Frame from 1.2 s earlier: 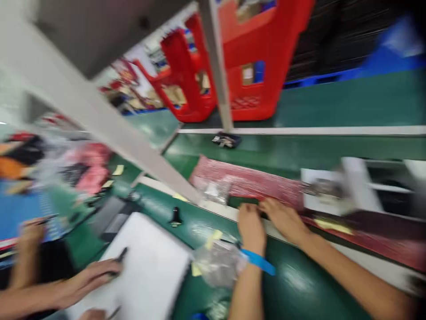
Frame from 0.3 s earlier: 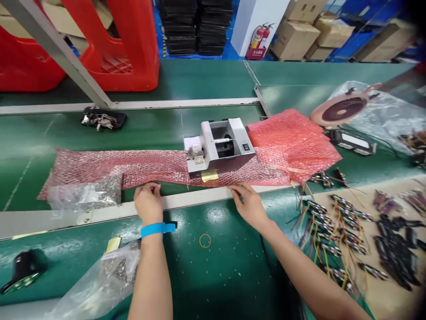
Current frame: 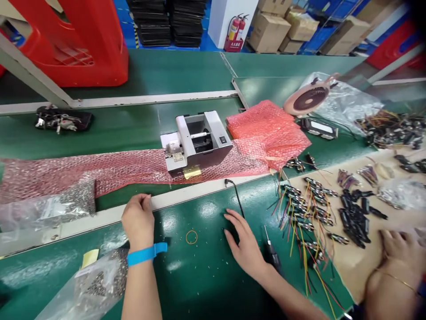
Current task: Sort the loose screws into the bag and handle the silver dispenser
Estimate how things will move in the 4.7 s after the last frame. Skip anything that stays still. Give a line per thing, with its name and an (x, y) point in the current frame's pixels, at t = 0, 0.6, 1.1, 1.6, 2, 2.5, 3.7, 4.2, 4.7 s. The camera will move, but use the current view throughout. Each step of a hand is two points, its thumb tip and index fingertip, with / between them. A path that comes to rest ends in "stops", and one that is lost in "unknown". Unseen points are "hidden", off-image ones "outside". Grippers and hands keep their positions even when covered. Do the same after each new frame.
yellow rubber band: (192, 236) (192, 236) (192, 236) (192, 236) (192, 236) (192, 236) (210, 238) (242, 200) (242, 200)
black electric screwdriver: (272, 256) (272, 256) (272, 256) (272, 256) (272, 256) (304, 279) (302, 315) stops
bunch of tiny loose screws: (203, 269) (203, 269) (203, 269) (203, 269) (203, 269) (203, 269) (203, 269) (214, 271) (215, 313)
left hand: (147, 197)/(146, 198) (136, 192)/(135, 193) (139, 199)/(138, 199) (131, 191)/(131, 193) (178, 225)/(176, 224) (190, 245)/(183, 221) (194, 276)/(189, 246) (230, 263)/(233, 239) outside/(142, 315)
right hand: (229, 228)/(225, 215) (212, 227)/(212, 209) (194, 188)/(192, 186) (185, 204)/(181, 195) (187, 253)/(182, 241) (275, 270)/(276, 252) (218, 240)/(217, 239) (236, 254)/(228, 238) outside/(273, 317)

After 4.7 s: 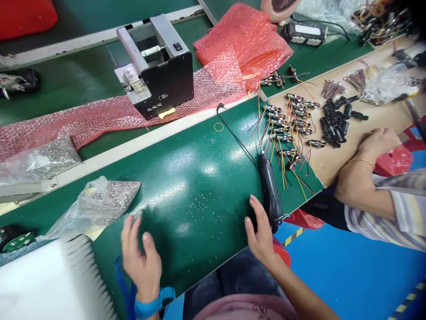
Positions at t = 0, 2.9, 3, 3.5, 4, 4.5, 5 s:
black electric screwdriver: (270, 191) (270, 191) (270, 191) (276, 181) (277, 172) (276, 168) (273, 165)
bunch of tiny loose screws: (204, 211) (228, 276) hidden hidden hidden hidden hidden
left hand: (148, 232)/(140, 214) (228, 249)/(234, 258) (235, 251)/(232, 269) (259, 246)/(258, 257) (272, 244)/(271, 259) (272, 242)/(271, 258) (271, 239)/(271, 255)
right hand: (246, 219)/(249, 200) (229, 257)/(220, 258) (242, 227)/(235, 217) (275, 198)/(288, 184) (287, 183)/(286, 173) (281, 179)/(284, 165) (277, 174)/(269, 170)

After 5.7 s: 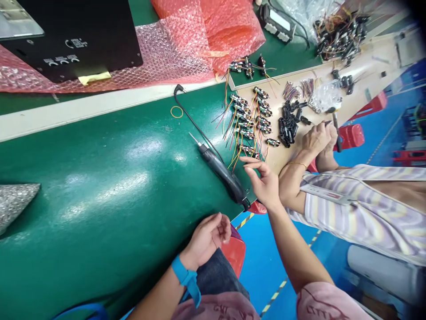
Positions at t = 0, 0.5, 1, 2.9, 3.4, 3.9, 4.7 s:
clear plastic bag of screws: (13, 203) (13, 203) (13, 203) (13, 203) (6, 209) outside outside
left hand: (224, 212)/(227, 222) (225, 223)/(222, 241) (231, 240)/(222, 258) unknown
right hand: (249, 169)/(248, 171) (248, 214)/(246, 216) (242, 203)/(243, 200) unknown

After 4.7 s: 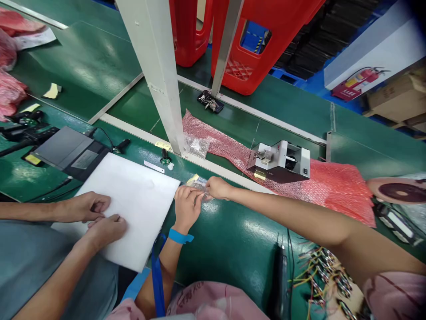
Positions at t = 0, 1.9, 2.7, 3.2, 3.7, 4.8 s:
silver and black screw dispenser: (283, 162) (283, 162) (274, 160) (268, 169) (237, 205) (226, 201)
clear plastic bag of screws: (204, 189) (236, 110) (240, 117) stops
black power cable with plug: (292, 258) (292, 258) (292, 258) (292, 258) (292, 258) (309, 237)
right hand: (208, 197)/(209, 196) (239, 108)/(241, 110) (295, 161)/(311, 155) (297, 167)/(302, 157) (268, 197)/(262, 182) (310, 206)/(306, 201)

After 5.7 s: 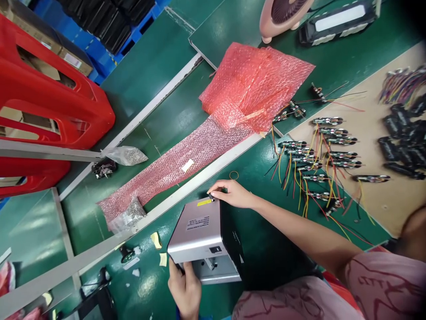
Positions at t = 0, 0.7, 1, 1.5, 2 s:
silver and black screw dispenser: (205, 240) (206, 235) (204, 229) (201, 212) (200, 210)
black power cable with plug: (213, 197) (214, 196) (238, 206) (238, 206) hidden
left hand: (185, 253)/(171, 246) (185, 245)/(174, 235) (183, 227)/(177, 215) (181, 213)/(175, 201) (181, 214)/(174, 204)
right hand: (211, 193)/(207, 194) (217, 195)/(208, 193) (216, 212)/(210, 189) (204, 190)/(200, 171) (207, 193)/(203, 171)

